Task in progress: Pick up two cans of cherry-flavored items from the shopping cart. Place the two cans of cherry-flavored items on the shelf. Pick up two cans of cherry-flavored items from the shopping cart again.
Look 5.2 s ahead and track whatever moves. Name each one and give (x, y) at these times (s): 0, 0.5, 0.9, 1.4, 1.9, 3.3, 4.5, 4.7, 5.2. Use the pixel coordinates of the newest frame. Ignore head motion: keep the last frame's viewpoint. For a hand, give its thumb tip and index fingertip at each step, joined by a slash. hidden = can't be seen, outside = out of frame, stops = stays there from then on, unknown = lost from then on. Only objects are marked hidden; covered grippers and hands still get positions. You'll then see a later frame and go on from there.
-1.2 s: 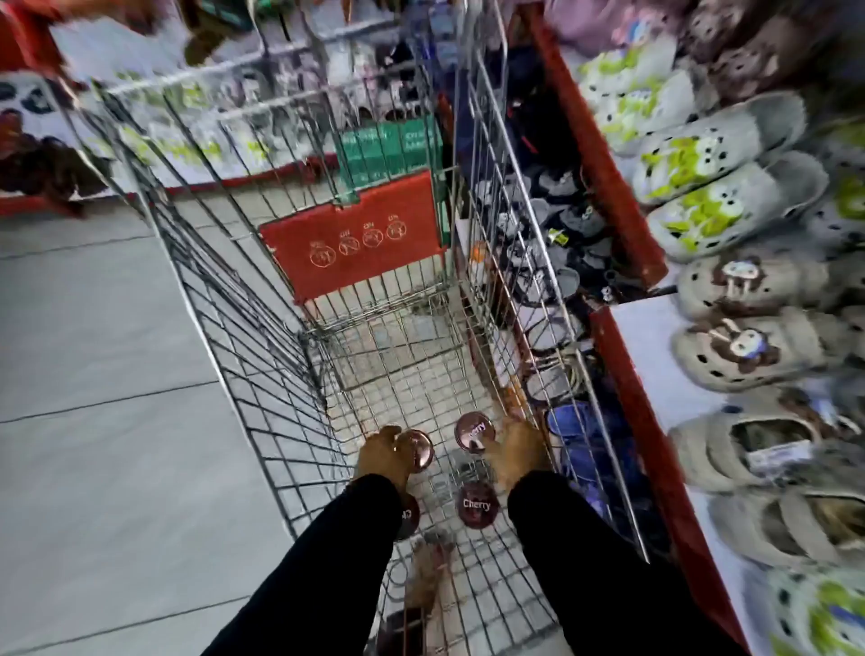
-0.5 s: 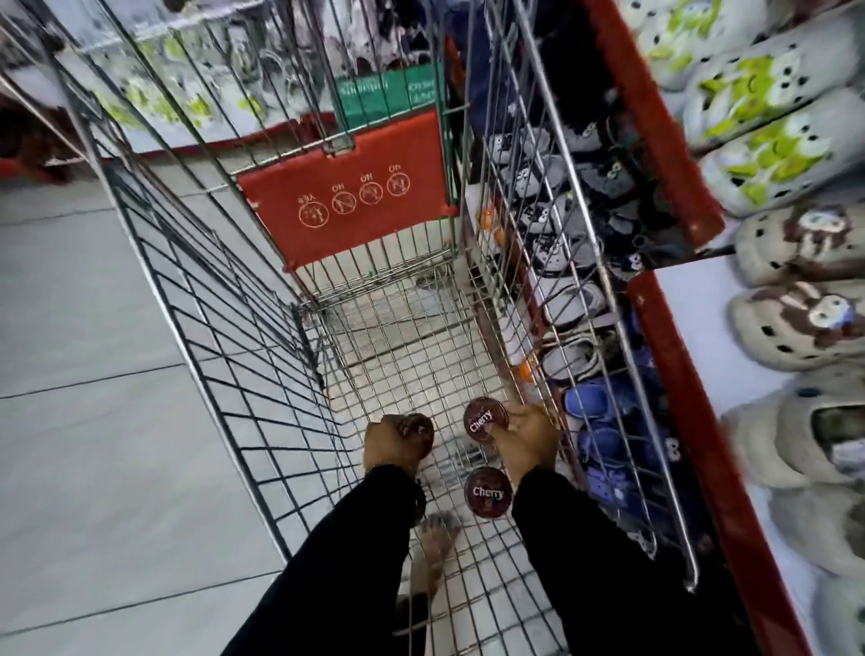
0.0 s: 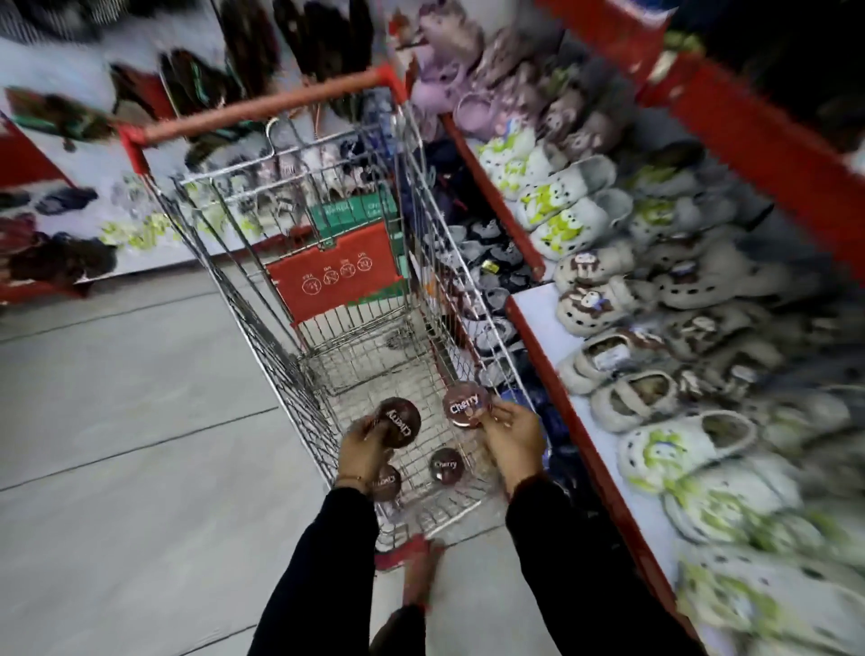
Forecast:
round maroon Cherry tin: (396, 422) (652, 464) outside outside outside hidden hidden hidden hidden
round maroon Cherry tin: (466, 404) (807, 475) outside hidden hidden hidden hidden hidden hidden
round maroon Cherry tin: (384, 482) (384, 482) (384, 482) (384, 482) (384, 482) (384, 482) (392, 469) (389, 442) (452, 405)
round maroon Cherry tin: (446, 467) (446, 467) (446, 467) (446, 467) (446, 467) (446, 467) (438, 459) (442, 434) (528, 386)
left hand: (385, 430)/(383, 424) (626, 459)/(659, 470) outside outside outside (386, 397)/(380, 382) (390, 463)/(371, 464) (382, 434)/(375, 447) (431, 410)/(443, 423)
right hand: (479, 415)/(488, 406) outside unknown

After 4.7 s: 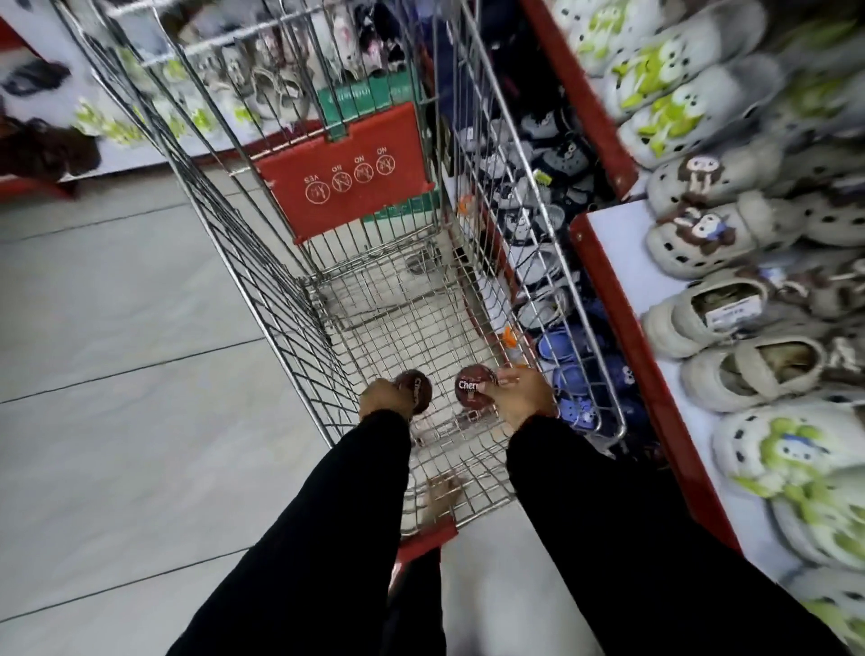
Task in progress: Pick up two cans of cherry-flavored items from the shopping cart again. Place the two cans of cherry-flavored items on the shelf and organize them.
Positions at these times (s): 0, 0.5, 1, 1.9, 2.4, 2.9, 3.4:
round maroon Cherry tin: (412, 392) (518, 383) hidden hidden hidden hidden hidden
round maroon Cherry tin: (476, 387) (637, 362) hidden hidden hidden hidden hidden
left hand: (404, 385)/(395, 397) (483, 387)/(503, 411) unknown
right hand: (482, 386)/(497, 380) (672, 391)/(671, 372) unknown

